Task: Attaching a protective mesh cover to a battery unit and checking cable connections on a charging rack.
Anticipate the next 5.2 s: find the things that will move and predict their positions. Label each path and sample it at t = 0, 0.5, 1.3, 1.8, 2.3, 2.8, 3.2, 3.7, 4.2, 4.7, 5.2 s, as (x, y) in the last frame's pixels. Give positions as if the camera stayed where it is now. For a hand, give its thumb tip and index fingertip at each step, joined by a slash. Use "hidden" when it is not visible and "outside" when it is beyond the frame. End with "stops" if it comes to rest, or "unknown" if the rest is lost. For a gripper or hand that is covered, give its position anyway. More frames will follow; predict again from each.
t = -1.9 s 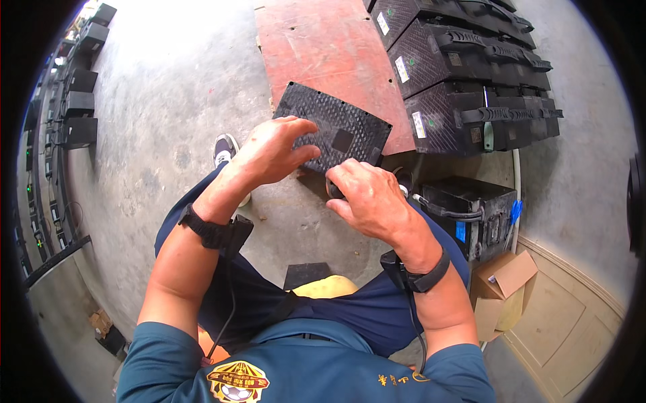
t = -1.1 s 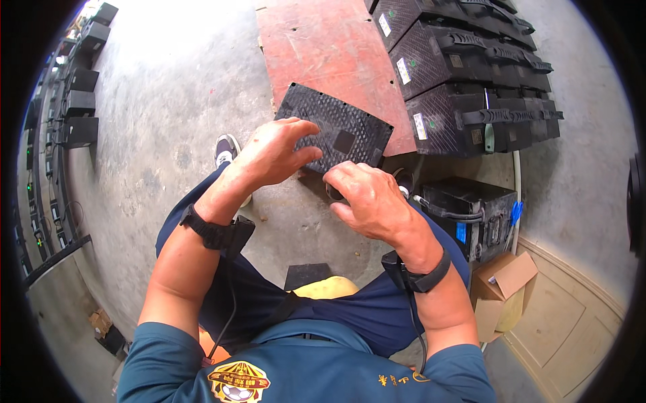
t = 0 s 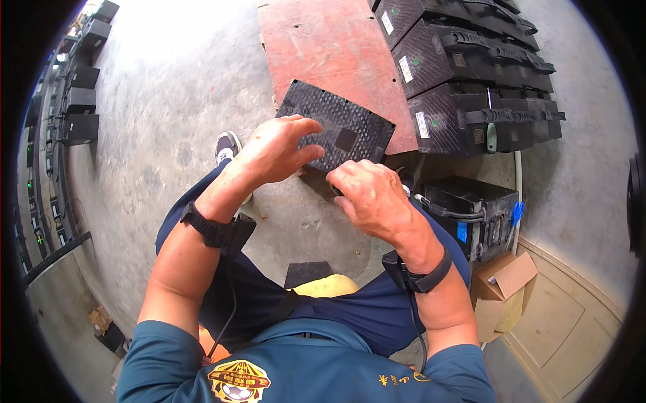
black and orange screwdriver: (335, 188) (334, 188) hidden hidden hidden hidden hidden hidden hidden (319, 161) (322, 170)
left hand: (316, 151)/(314, 130) (313, 154)/(311, 134) (339, 169)/(314, 164) (338, 189)/(336, 167) (340, 159)/(316, 160) (325, 183)/(343, 163) (345, 172)/(317, 161) (335, 177)/(324, 162) (328, 183)/(336, 157) (335, 169)/(317, 152) (326, 181)/(327, 156)
right hand: (338, 195)/(337, 181) (325, 201)/(342, 182) (387, 118)/(385, 117) (406, 134)/(405, 128) (409, 129)/(409, 123) (399, 129)/(401, 122) (396, 127)/(399, 120) (394, 128)/(397, 121) (393, 128)/(394, 118) (394, 129)/(394, 118) (399, 129)/(400, 120)

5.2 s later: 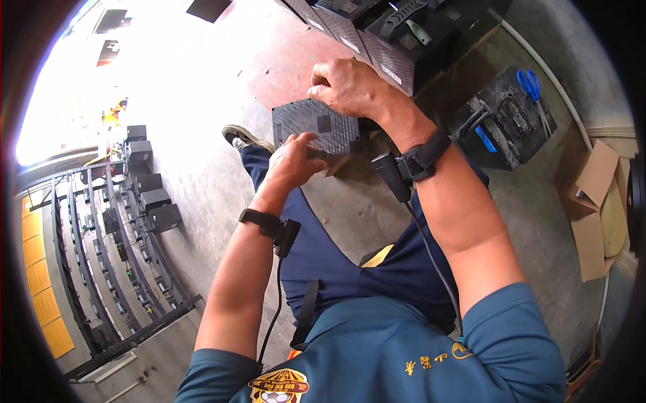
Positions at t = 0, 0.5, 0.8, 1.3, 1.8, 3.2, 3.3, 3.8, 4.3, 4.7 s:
left hand: (321, 160)/(315, 143) (320, 151)/(312, 145) (316, 161)/(320, 150) (320, 150)/(308, 146) (315, 147)/(300, 138) (320, 166)/(321, 149) (321, 164)/(318, 146) (320, 160)/(312, 147) (323, 149)/(311, 147) (318, 159)/(315, 141)
right hand: (311, 91)/(316, 84) (308, 90)/(315, 84) (308, 91)/(314, 84) (307, 92)/(313, 85) (308, 89)/(313, 84) (309, 91)/(316, 85) (310, 92)/(316, 86) (310, 90)/(316, 84) (300, 90)/(300, 81) (304, 94)/(307, 87)

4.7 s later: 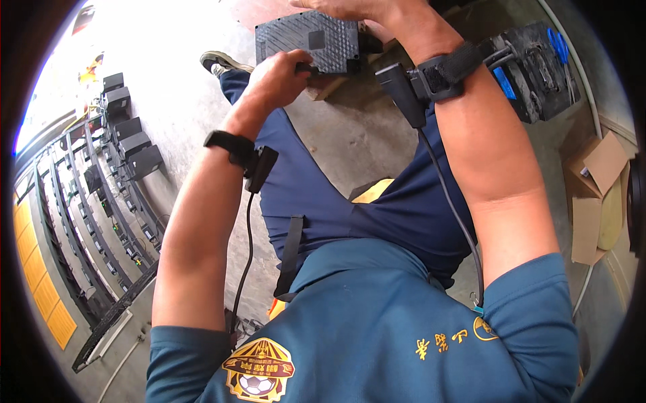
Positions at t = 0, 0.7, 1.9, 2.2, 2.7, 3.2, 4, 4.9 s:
left hand: (308, 80)/(305, 60) (308, 79)/(306, 65) (320, 72)/(301, 71) (315, 76)/(306, 70) (315, 70)/(291, 68) (310, 82)/(300, 67) stops
right hand: (295, 0)/outside (295, 4)/outside (301, 10)/(309, 4) (300, 12)/(307, 6) (289, 12)/(298, 5) (288, 15)/(298, 5) (288, 16)/(298, 8) (268, 15)/(276, 7)

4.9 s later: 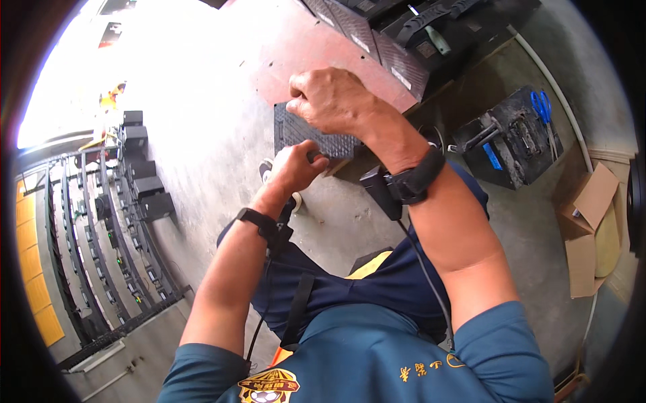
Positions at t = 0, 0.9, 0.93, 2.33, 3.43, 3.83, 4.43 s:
black and orange screwdriver: (314, 155) (322, 159) (322, 159) (570, 161) (563, 164) (570, 174) (572, 172)
left hand: (324, 159)/(314, 151) (305, 164)/(300, 140) (300, 158)/(294, 136) (277, 115)/(276, 103) (276, 117)/(274, 108) stops
right hand: (293, 105)/(299, 95) (340, 137)/(344, 123) (342, 141)/(346, 125) (579, 161)/(586, 153) (569, 169)/(577, 157) (577, 179)/(583, 167) (581, 179)/(587, 167)

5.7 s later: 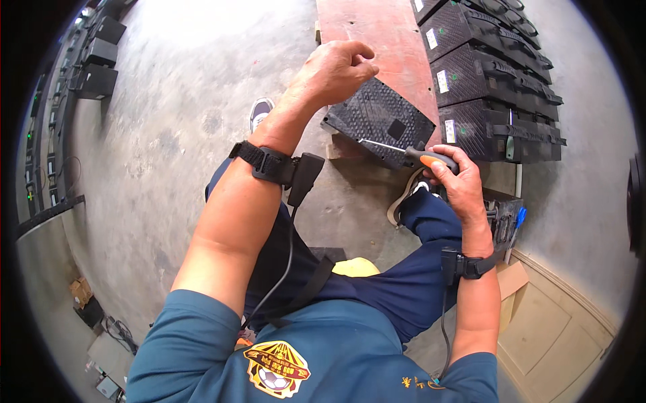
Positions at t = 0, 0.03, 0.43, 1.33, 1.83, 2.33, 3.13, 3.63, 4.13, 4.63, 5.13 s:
black and orange screwdriver: (412, 154) (410, 154) (408, 152) (383, 140) (366, 141) (356, 131) hidden hidden hidden hidden hidden
left hand: (373, 68)/(366, 57) (373, 67)/(365, 55) (375, 67)/(365, 55) (373, 80)/(362, 67) (369, 106)/(360, 92) (373, 142)/(350, 126) (368, 131)/(342, 123) (360, 143)/(359, 129) (361, 140)/(350, 130) (364, 139)/(345, 131) (363, 139)/(348, 124)
right hand: (434, 161)/(433, 149) (433, 161)/(431, 149) (430, 160)/(428, 147) (388, 157)/(388, 128) (418, 125)/(421, 108) (429, 115)/(429, 105) (440, 108)/(439, 96) (439, 109)/(437, 98) (437, 107)/(435, 96) (440, 108)/(438, 96) (443, 111)/(440, 100)

